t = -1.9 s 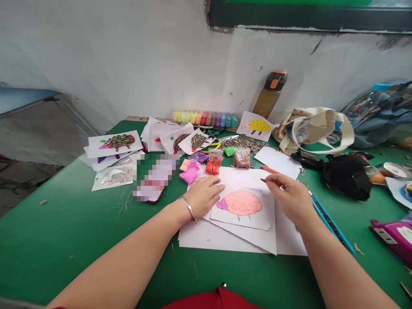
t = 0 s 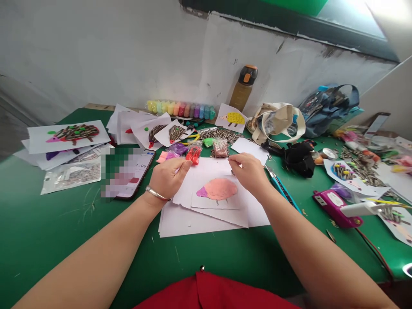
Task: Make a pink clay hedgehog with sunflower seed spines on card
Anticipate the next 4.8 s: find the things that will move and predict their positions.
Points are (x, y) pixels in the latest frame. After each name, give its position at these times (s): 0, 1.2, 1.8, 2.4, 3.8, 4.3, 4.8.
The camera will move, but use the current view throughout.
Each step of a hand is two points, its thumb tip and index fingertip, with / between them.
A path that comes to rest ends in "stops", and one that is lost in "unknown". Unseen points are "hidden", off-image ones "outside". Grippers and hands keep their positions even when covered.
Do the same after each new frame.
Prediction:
bag of black clay: (195, 147) (197, 140) (189, 164) (196, 175) (196, 170) (199, 175) (200, 177)
sunflower seed: (229, 158) (227, 170) hidden hidden hidden hidden hidden
left hand: (189, 163)/(191, 168) (190, 166)/(188, 177) (195, 166)/(193, 157) (201, 176)/(202, 171) (199, 165)/(198, 166) (203, 171)/(202, 172) (204, 170)/(202, 175)
right hand: (234, 161)/(227, 163) (209, 134)/(208, 137) (206, 158)/(206, 157) (215, 174)/(222, 185) (222, 165)/(216, 161) (215, 173)/(214, 173) (219, 167)/(220, 174)

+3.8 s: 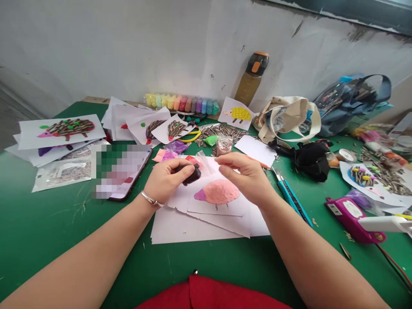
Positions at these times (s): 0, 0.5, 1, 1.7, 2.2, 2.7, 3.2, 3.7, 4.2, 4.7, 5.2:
bag of black clay: (192, 173) (196, 179) (197, 181) (196, 183) (196, 187) (194, 186) (194, 182) (194, 186) (194, 186) (193, 185) (194, 180)
left hand: (196, 167)/(196, 167) (201, 174)/(201, 175) (202, 173)/(201, 178) (201, 176)/(202, 178) (204, 180)/(204, 183) (203, 172)/(201, 182) (199, 166)/(198, 177) (206, 175)/(205, 182) (206, 176)/(204, 183) (204, 175)/(202, 180) (202, 169)/(200, 176)
right hand: (223, 167)/(217, 162) (214, 176)/(213, 177) (220, 170)/(220, 178) (218, 176)/(202, 178) (213, 184)/(201, 180) (210, 184)/(199, 184) (210, 183)/(199, 174) (207, 185)/(200, 181) (206, 185)/(199, 183) (207, 187)/(201, 188) (210, 182)/(208, 184)

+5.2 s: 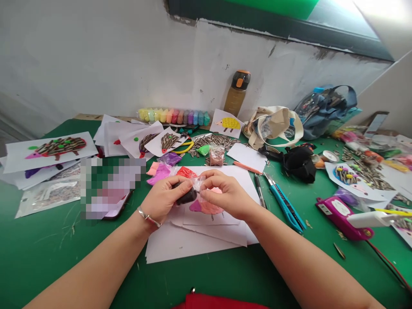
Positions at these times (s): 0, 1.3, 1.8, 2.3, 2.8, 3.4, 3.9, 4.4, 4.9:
bag of black clay: (187, 193) (185, 187) (184, 188) stops
tiny black clay piece: hidden hidden hidden (196, 193) (196, 198) (196, 202) (196, 205) stops
left hand: (196, 181)/(194, 187) (192, 176)/(189, 179) (190, 176)/(189, 181) (187, 174)/(184, 180) stops
right hand: (204, 193)/(202, 195) (212, 175)/(213, 183) (206, 184)/(205, 187) (204, 197)/(197, 196) (205, 200)/(197, 204) (194, 207)/(192, 212) (203, 204)/(194, 209) (202, 205)/(196, 209) (203, 203)/(198, 209)

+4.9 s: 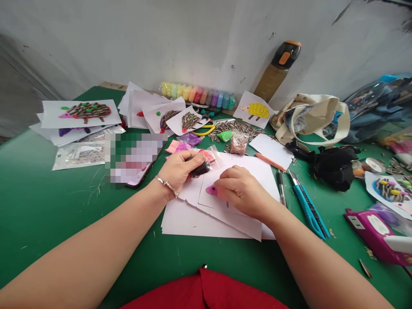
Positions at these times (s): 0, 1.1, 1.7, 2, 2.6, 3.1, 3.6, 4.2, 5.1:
bag of black clay: (202, 167) (207, 173) (210, 175) (210, 177) (208, 175) (209, 177) (210, 176) (209, 176) (206, 170)
left hand: (211, 154)/(208, 160) (216, 163)/(213, 166) (219, 165)/(216, 170) (219, 166)/(215, 170) (219, 164)/(214, 170) (219, 165)/(213, 170) (221, 165)/(215, 169) (219, 168)/(215, 170) (217, 162)/(212, 164)
right hand: (221, 187)/(214, 192) (233, 171)/(227, 167) (230, 172)/(229, 165) (227, 176)/(226, 177) (226, 177)/(221, 171) (221, 179)/(219, 176) (222, 176)/(218, 175) (222, 178)/(219, 177) (229, 168)/(227, 171)

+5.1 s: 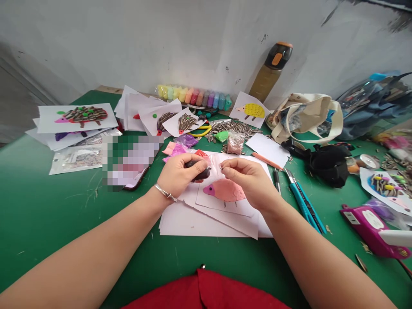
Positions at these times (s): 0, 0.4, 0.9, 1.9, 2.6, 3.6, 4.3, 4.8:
bag of black clay: (202, 171) (195, 164) (196, 167) (185, 156) stops
tiny black clay piece: (222, 168) (220, 172) (220, 173) (219, 170) (216, 173) (214, 175) (208, 183) (209, 184)
left hand: (212, 162)/(208, 164) (204, 153)/(199, 156) (203, 154)/(200, 162) (226, 175)/(230, 170) (222, 175)/(219, 179) (213, 165)/(207, 170) stops
right hand: (224, 168)/(223, 171) (222, 174)/(221, 171) (223, 172)/(219, 172) (223, 172)/(218, 170) (219, 175)/(215, 173) (218, 176)/(212, 181) (211, 182)/(208, 188) (212, 182)/(210, 188)

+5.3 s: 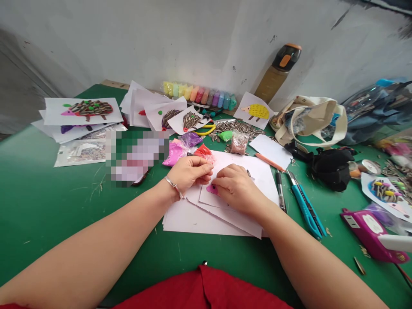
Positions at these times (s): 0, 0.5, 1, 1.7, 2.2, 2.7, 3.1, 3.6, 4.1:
left hand: (219, 164)/(213, 169) (219, 164)/(213, 169) (219, 164)/(213, 168) (219, 165)/(213, 169) (218, 164)/(213, 169) (219, 165)/(213, 168) (220, 166)/(213, 169) (228, 172)/(222, 175) (223, 165)/(219, 175)
right hand: (217, 186)/(213, 190) (221, 186)/(212, 189) (220, 185)/(210, 189) (223, 181)/(213, 187) (224, 181)/(214, 188) (222, 186)/(210, 191) (240, 170)/(227, 166) (227, 176)/(214, 174) (216, 170)/(213, 175)

